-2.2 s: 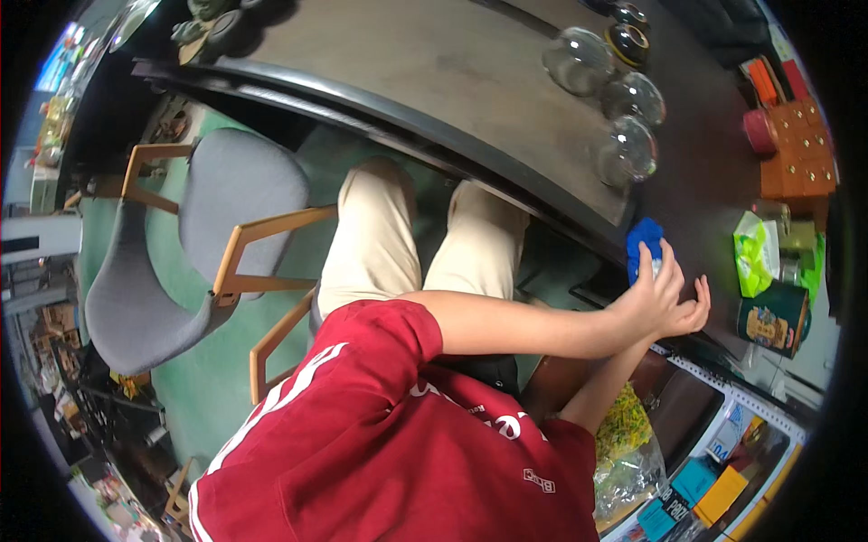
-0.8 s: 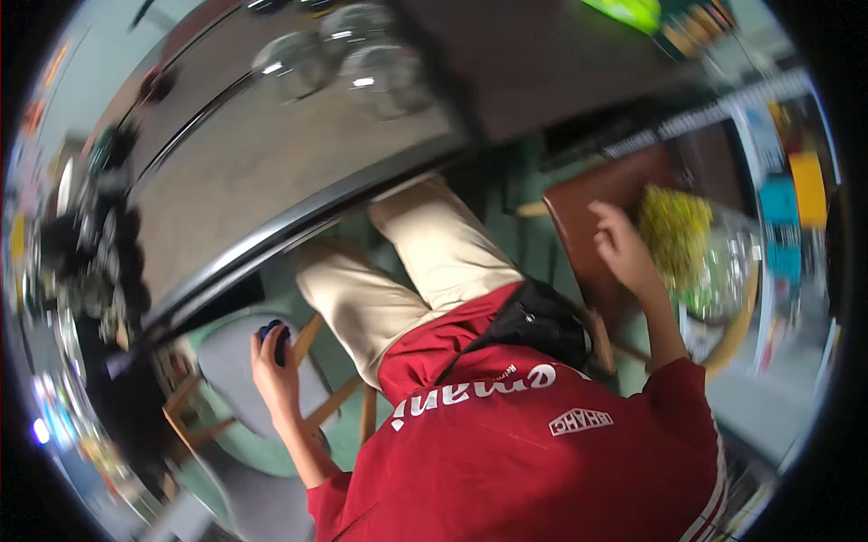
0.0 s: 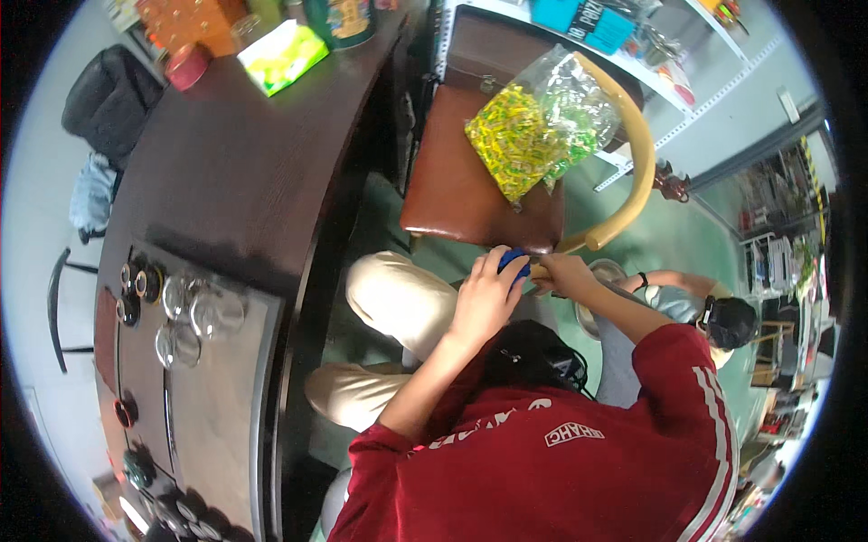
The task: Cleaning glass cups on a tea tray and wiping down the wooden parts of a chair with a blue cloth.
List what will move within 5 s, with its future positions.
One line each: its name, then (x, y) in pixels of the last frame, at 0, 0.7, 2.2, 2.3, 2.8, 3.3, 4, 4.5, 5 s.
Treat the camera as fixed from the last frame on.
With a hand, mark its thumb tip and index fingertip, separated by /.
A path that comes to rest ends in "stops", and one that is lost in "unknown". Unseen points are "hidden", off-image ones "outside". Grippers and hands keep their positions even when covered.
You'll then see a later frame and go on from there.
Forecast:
blue cloth: (514, 263) (519, 254) (496, 252) (488, 261) (419, 275) (286, 239) (247, 249) (265, 232) (265, 189)
left hand: (520, 281)/(523, 257) (541, 261)/(533, 251) (495, 256)/(489, 258) (485, 261)/(483, 259) (373, 278)/(392, 256) (300, 257)/(256, 231) (333, 277)/(298, 256) (293, 247)/(266, 229) (280, 180)/(278, 183)
right hand: (536, 280)/(544, 266) (535, 288)/(542, 275) (550, 278)/(549, 270) (550, 278)/(553, 271) (542, 289)/(545, 277) (349, 256)/(315, 220) (276, 236)/(264, 235) (305, 227)/(292, 221) (285, 169)/(275, 167)

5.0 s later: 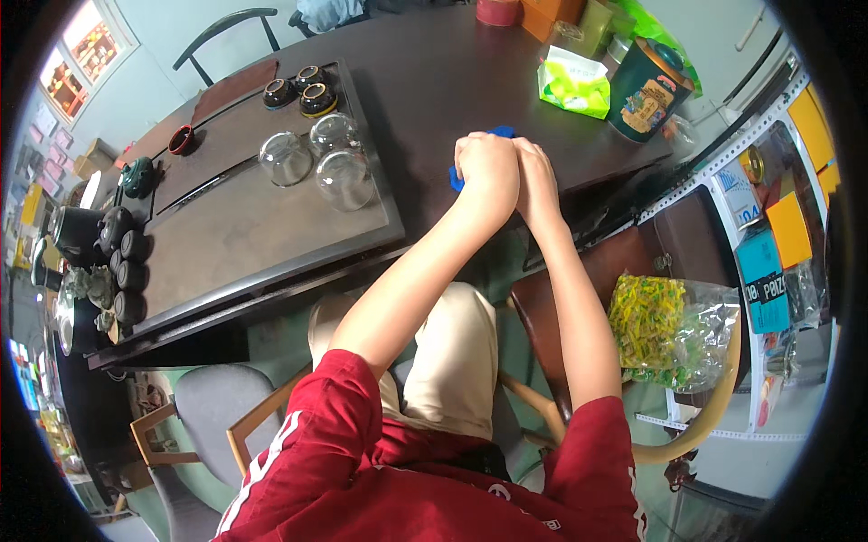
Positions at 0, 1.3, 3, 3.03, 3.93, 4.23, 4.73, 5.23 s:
blue cloth: (481, 153) (488, 179) (462, 172) stops
clear glass cup: (285, 159) (285, 159) (248, 167) (249, 166) (246, 179) (241, 181) (232, 186) (232, 186)
clear glass cup: (345, 179) (345, 179) (345, 179) (345, 179) (316, 143) (335, 139) (344, 126) (190, 149)
left hand: (489, 160)/(484, 159) (486, 269)/(494, 238) (269, 189)/(230, 136) (269, 187)/(230, 134) (268, 194)/(226, 139) (282, 185)/(250, 122) (345, 156)/(347, 87) (230, 163)/(207, 90)
right hand: (504, 157)/(498, 147) (517, 177)/(508, 157) (248, 189)/(251, 132) (250, 187)/(251, 131) (332, 156)/(314, 92) (355, 164)/(348, 90) (354, 146)/(361, 85) (232, 152)/(224, 86)

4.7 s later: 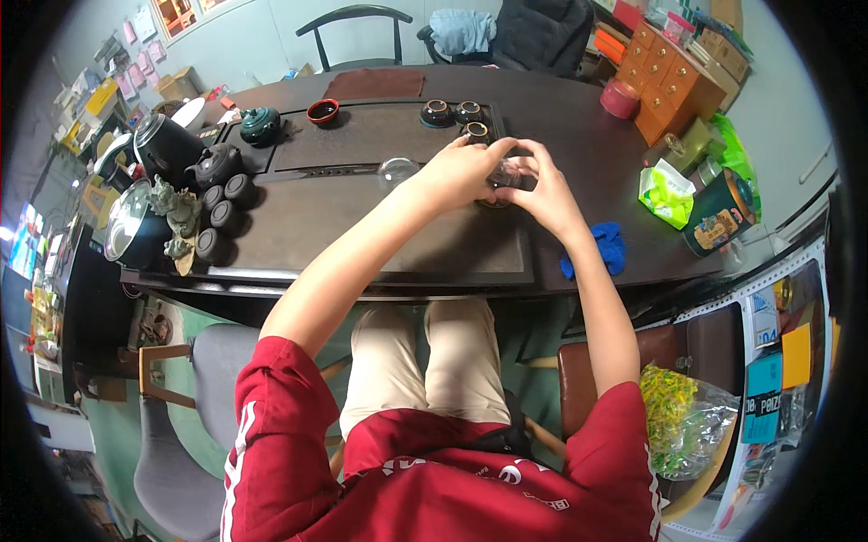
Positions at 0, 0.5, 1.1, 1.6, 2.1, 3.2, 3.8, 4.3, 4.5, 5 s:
clear glass cup: (446, 181) (446, 181) (446, 181) (446, 181) (446, 181) (444, 182) (455, 166) (500, 203) (504, 212) (502, 214)
clear glass cup: (507, 176) (391, 137) (345, 171) (351, 175) (330, 164) (351, 184) stops
left hand: (488, 196)/(510, 140) (399, 163)/(399, 86) (355, 192)/(341, 133) (360, 197)/(350, 147) (339, 178)/(324, 128) (355, 198)/(342, 151) stops
right hand: (498, 192)/(518, 141) (404, 154)/(410, 89) (356, 190)/(344, 129) (367, 196)/(351, 135) (373, 153)/(379, 91) (426, 162)/(434, 118) (455, 178)/(466, 125) (505, 216)/(521, 156) (507, 225)/(523, 167) (505, 230)/(517, 171)

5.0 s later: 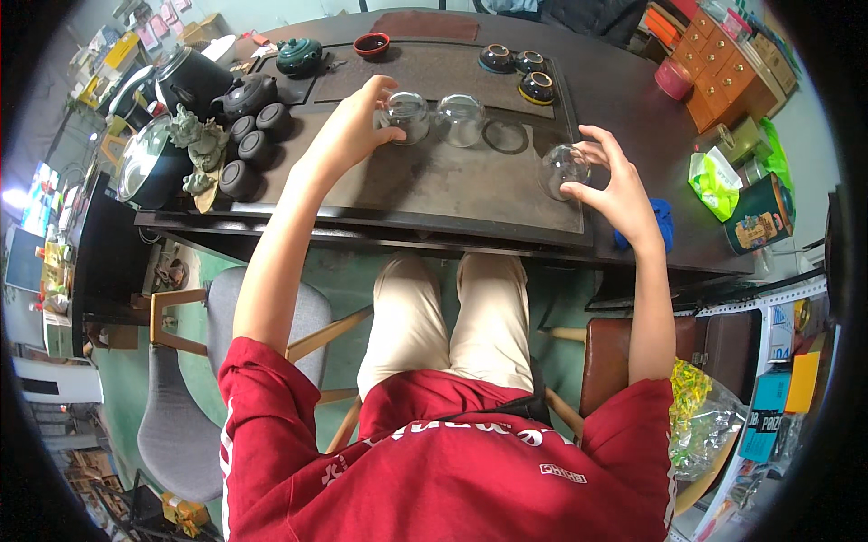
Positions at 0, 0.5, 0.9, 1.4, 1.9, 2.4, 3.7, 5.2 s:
clear glass cup: (460, 119) (460, 119) (460, 119) (470, 94) (510, 158) stops
clear glass cup: (566, 171) (565, 171) (560, 175) (560, 175) hidden hidden (566, 171) (462, 110)
clear glass cup: (404, 118) (404, 118) (404, 116) (407, 116) (409, 116) (408, 115) (456, 157) (459, 157)
left hand: (400, 137)/(393, 85) (400, 135)/(394, 85) (403, 135)/(392, 84) (408, 133)/(397, 84) (406, 133)/(396, 84) (406, 131)/(396, 84) (452, 181)/(444, 122) (447, 181)/(435, 124)
right hand: (564, 188)/(582, 129) (561, 191)/(573, 128) (495, 134)/(511, 61) (476, 113)/(479, 52) (517, 173)/(517, 102) (515, 180)/(511, 113) (562, 190)/(575, 124) (462, 130)/(453, 67)

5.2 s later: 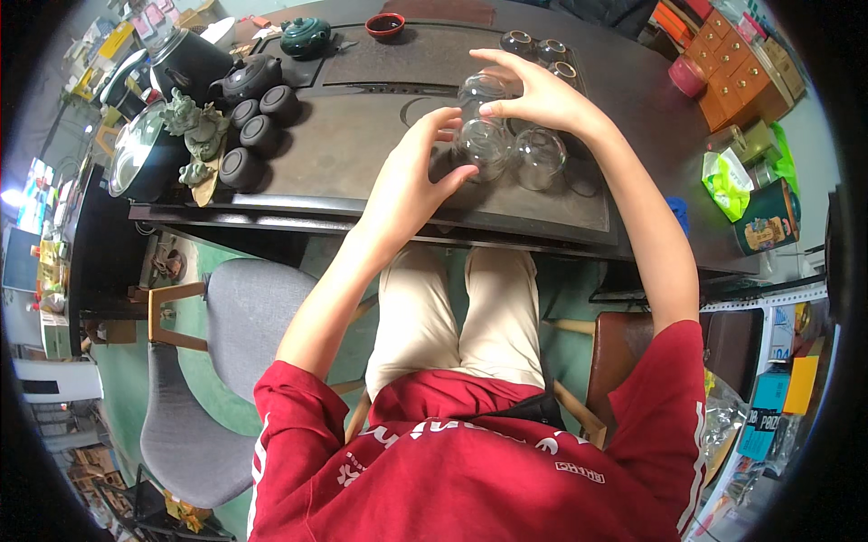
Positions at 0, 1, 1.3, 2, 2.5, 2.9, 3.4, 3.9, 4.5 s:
clear glass cup: (538, 157) (538, 157) (538, 157) (538, 152) (605, 124) (546, 167) (539, 163) stops
clear glass cup: (483, 148) (480, 146) (480, 147) (476, 143) (472, 147) (401, 118) (405, 138) (408, 140) (415, 137)
left hand: (469, 172)/(459, 111) (466, 170)/(454, 108) (463, 172)/(450, 113) (481, 175)/(463, 101) (484, 172)/(464, 100) (423, 141)/(381, 76) (420, 158)/(381, 95) (428, 163)/(396, 102) (432, 161)/(406, 111)
right hand: (484, 119)/(474, 51) (489, 106)/(481, 52) (487, 102)/(485, 52) (527, 180)/(534, 100) (601, 143)/(624, 74) (540, 190)/(549, 105) (531, 187)/(539, 106) (530, 176)/(540, 98) (487, 123)/(477, 78)

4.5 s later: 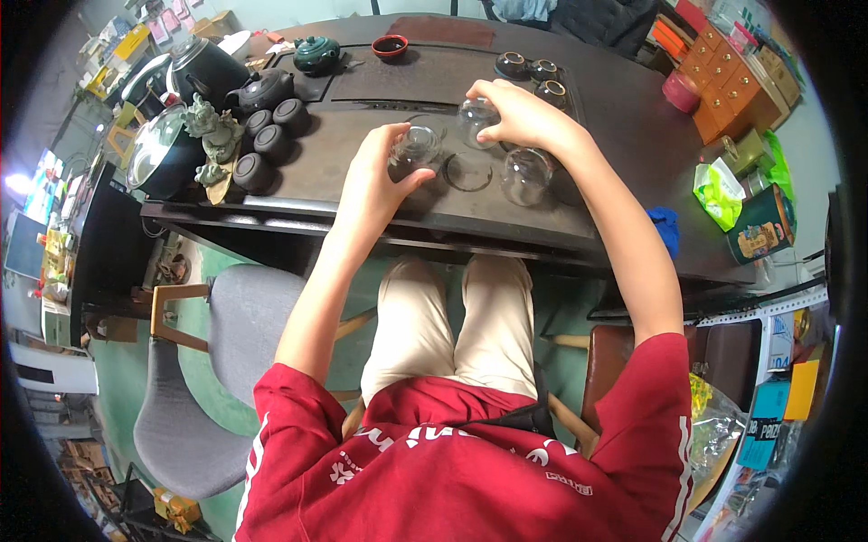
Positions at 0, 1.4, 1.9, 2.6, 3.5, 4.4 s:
clear glass cup: (479, 122) (378, 112) (374, 109) (378, 113) (379, 113) (337, 113)
clear glass cup: (414, 150) (350, 153) (355, 152) (362, 150) (314, 143) (312, 154)
left hand: (429, 173)/(406, 127) (373, 168)/(331, 124) unknown
right hand: (481, 139)/(473, 97) (383, 128)/(368, 93) (382, 133)/(366, 96) (389, 79)/(369, 43) (377, 126)/(362, 79) (334, 125)/(326, 78)

